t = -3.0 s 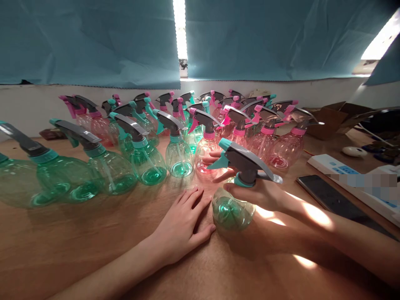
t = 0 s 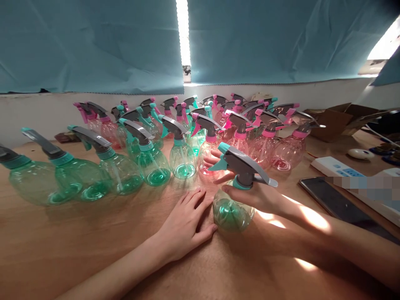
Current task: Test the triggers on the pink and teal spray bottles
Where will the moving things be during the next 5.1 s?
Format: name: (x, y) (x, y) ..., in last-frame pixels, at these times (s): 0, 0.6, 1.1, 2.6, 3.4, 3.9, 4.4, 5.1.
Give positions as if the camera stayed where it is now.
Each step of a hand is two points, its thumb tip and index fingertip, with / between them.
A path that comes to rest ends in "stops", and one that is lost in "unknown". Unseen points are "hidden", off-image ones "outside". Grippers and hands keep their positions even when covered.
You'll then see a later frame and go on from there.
green spray bottle with teal trigger: (236, 199) (212, 206) (95, 249) (9, 195) stops
green spray bottle with teal trigger: (34, 178) (34, 178) (34, 178) (35, 193) (27, 264) (189, 226) (243, 215) (236, 203)
left hand: (214, 228)/(214, 200) (212, 233)/(202, 190) (93, 269)/(65, 235) (9, 207)/outside (3, 288)/(8, 242) (198, 263)/(183, 203) (252, 247)/(234, 186) (219, 234)/(216, 199)
right hand: (220, 184)/(204, 157) (193, 191)/(190, 169) outside/(13, 251) (2, 198)/(28, 187) outside/(44, 239) (186, 256)/(189, 212) (228, 210)/(213, 175) (225, 188)/(212, 180)

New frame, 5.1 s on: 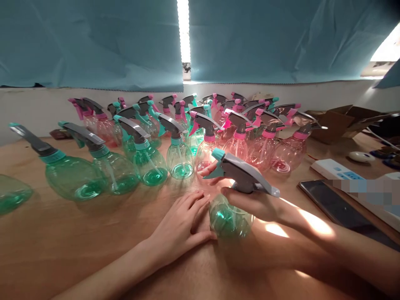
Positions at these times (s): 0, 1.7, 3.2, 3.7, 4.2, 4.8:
left hand: (216, 238)/(213, 201) (210, 224)/(210, 200) stops
right hand: (222, 191)/(208, 183) (223, 191)/(199, 166) (223, 192)/(200, 166) (226, 189)/(214, 182) (226, 190)/(208, 173) (219, 180)/(208, 161)

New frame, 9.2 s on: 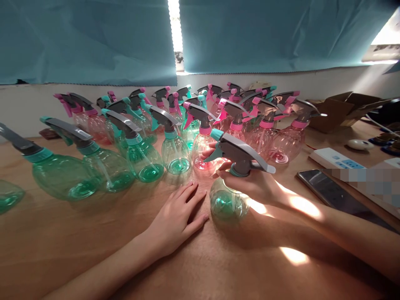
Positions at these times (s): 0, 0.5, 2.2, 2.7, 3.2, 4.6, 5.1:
green spray bottle with teal trigger: hidden (232, 192) hidden hidden (231, 193) (231, 194) (196, 215)
left hand: (206, 216)/(206, 193) (207, 216)/(206, 194) (206, 216)/(206, 194) (206, 216)/(206, 193) (206, 216)/(205, 194) (205, 215)/(206, 193) (205, 233)/(193, 186)

